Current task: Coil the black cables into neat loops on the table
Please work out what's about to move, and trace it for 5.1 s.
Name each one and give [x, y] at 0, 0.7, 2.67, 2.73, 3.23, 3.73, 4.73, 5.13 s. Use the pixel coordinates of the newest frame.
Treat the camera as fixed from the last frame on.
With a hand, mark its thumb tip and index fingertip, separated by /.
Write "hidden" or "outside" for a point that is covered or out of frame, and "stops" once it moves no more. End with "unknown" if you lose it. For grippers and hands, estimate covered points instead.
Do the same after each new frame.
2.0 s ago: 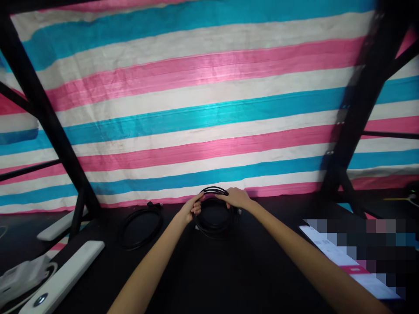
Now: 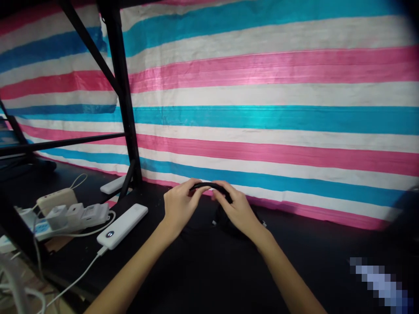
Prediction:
black cable: [203, 196] [247, 169] [231, 196] [230, 196] [226, 201] [230, 176] [269, 170] [284, 178]
left hand: [205, 185]/[201, 183] [232, 185]/[215, 167] [124, 159]/[116, 166] [119, 155]/[111, 164] [139, 132]/[138, 138] [197, 111]/[190, 124] [147, 159]/[146, 165] [157, 178]/[152, 179]
right hand: [214, 191]/[209, 183] [284, 164]/[274, 168] unknown

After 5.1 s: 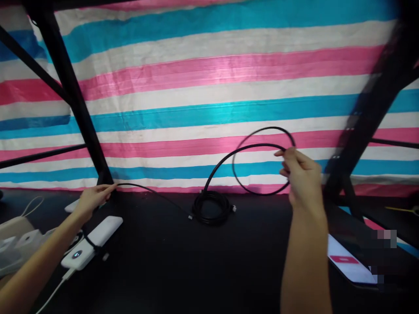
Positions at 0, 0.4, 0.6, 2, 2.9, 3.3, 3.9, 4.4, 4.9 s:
black cable: [232, 166] [212, 180] [213, 176] [209, 179] [243, 167] [216, 169] [208, 186] [234, 167] [234, 167]
left hand: [123, 186]/[119, 188] [175, 191]/[171, 190] [178, 169]/[186, 173] [192, 158]/[194, 169] [204, 161]/[212, 163] [203, 161]/[207, 170] [212, 178]/[215, 171] [201, 189]/[195, 195] [143, 151]/[149, 161]
right hand: [285, 148]/[274, 156] [234, 157]/[226, 160] [226, 160]/[218, 164] [226, 169]/[225, 159] [291, 145]/[270, 152] [244, 149]/[238, 158] [205, 175]/[209, 188] [285, 142]/[272, 140] [329, 147]/[314, 151]

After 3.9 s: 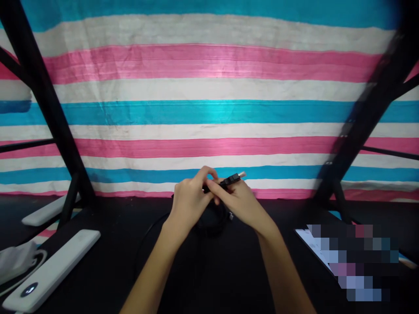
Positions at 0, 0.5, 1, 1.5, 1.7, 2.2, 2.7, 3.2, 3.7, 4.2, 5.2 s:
black cable: [209, 196] [239, 174] [242, 175] [215, 184] [202, 198] [212, 196] [202, 189] [220, 194] [209, 189] [203, 175] [193, 172]
left hand: [214, 186]/[217, 178] [199, 197]/[191, 205] [127, 152]/[135, 163] [135, 150]/[145, 154] [165, 155]/[172, 161] [187, 158]/[193, 165] [154, 149]/[161, 154] [223, 180]/[219, 171] [200, 168]/[200, 167] [165, 146]/[172, 160] [152, 149]/[160, 166]
right hand: [207, 184]/[210, 199] [304, 147]/[286, 144] [350, 155]/[331, 158] [289, 180]/[275, 189] [247, 206]/[237, 216] [225, 186]/[230, 205] [222, 194]/[238, 215] [215, 170]/[209, 174] [227, 165]/[246, 145] [217, 183]/[214, 187] [234, 169]/[221, 163]

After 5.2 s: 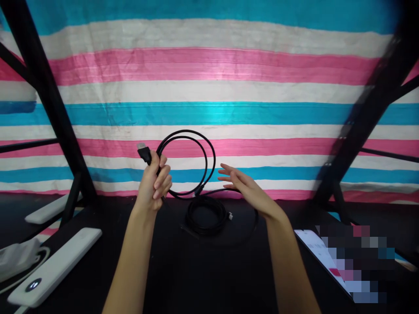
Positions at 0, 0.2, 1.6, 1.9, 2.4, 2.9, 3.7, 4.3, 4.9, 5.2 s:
black cable: [193, 173] [190, 175] [187, 172] [184, 170] [201, 174] [212, 191] [226, 195] [207, 172] [226, 179] [221, 191]
left hand: [153, 150]/[162, 166] [144, 151]/[155, 164] [143, 150]/[150, 176] [129, 154]/[146, 172] [157, 154]/[161, 176] [200, 179]/[189, 198] [225, 198]/[227, 165] [157, 155]/[159, 164] [110, 159]/[116, 167] [110, 160]/[107, 167]
right hand: [233, 170]/[221, 164] [257, 169]/[224, 163] [229, 186]/[226, 179] [233, 178]/[226, 177] [235, 168]/[230, 167] [232, 169]/[221, 163] [228, 180]/[212, 190] [250, 167]/[243, 171] [278, 164]/[280, 170] [277, 170]/[284, 174]

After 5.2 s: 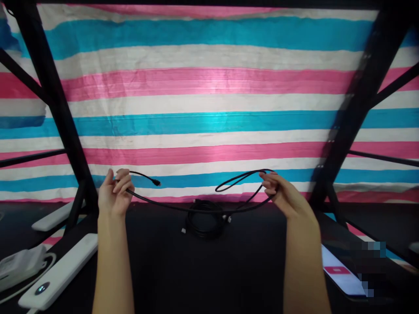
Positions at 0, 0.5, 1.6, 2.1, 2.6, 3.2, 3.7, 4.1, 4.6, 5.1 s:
black cable: [216, 194] [212, 201] [190, 202] [186, 193] [178, 197] [208, 198] [201, 209] [206, 208] [199, 206] [206, 211]
left hand: [116, 168]/[113, 175] [161, 180]/[160, 170] [167, 162]/[168, 170] [119, 168]/[123, 169] [139, 164]/[145, 167] [166, 169]/[173, 174] [192, 178]/[198, 184] [200, 181]/[207, 185] [184, 170]/[189, 177] [201, 178]/[200, 175]
right hand: [266, 174]/[273, 176] [247, 167]/[238, 170] [187, 193]/[182, 189] [245, 171]/[246, 177] [260, 180]/[259, 182] [255, 173]/[252, 173] [218, 177]/[209, 177] [205, 189]/[200, 175] [211, 208]/[210, 206] [216, 179]/[212, 183]

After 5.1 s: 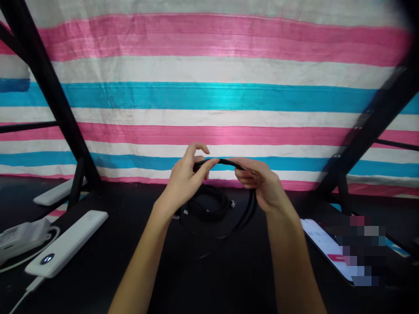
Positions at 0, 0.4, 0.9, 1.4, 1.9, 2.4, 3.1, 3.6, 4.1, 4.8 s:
black cable: [218, 196] [236, 173] [222, 188] [212, 171] [209, 158] [211, 176] [211, 195] [199, 162] [218, 182] [205, 168]
left hand: [214, 158]/[212, 155] [189, 182]/[181, 196] [217, 166]/[217, 172] [186, 139]/[172, 164] [184, 141]/[172, 164] [190, 147]/[176, 168] [220, 172]/[210, 175] [168, 134]/[157, 160] [193, 143]/[184, 168] [180, 140]/[175, 158]
right hand: [233, 160]/[225, 166] [287, 138]/[293, 163] [224, 162]/[224, 158] [228, 156]/[241, 175] [237, 154]/[246, 169] [230, 156]/[238, 172] [216, 168]/[216, 175] [226, 155]/[228, 171] [236, 159]/[251, 175] [226, 152]/[227, 173]

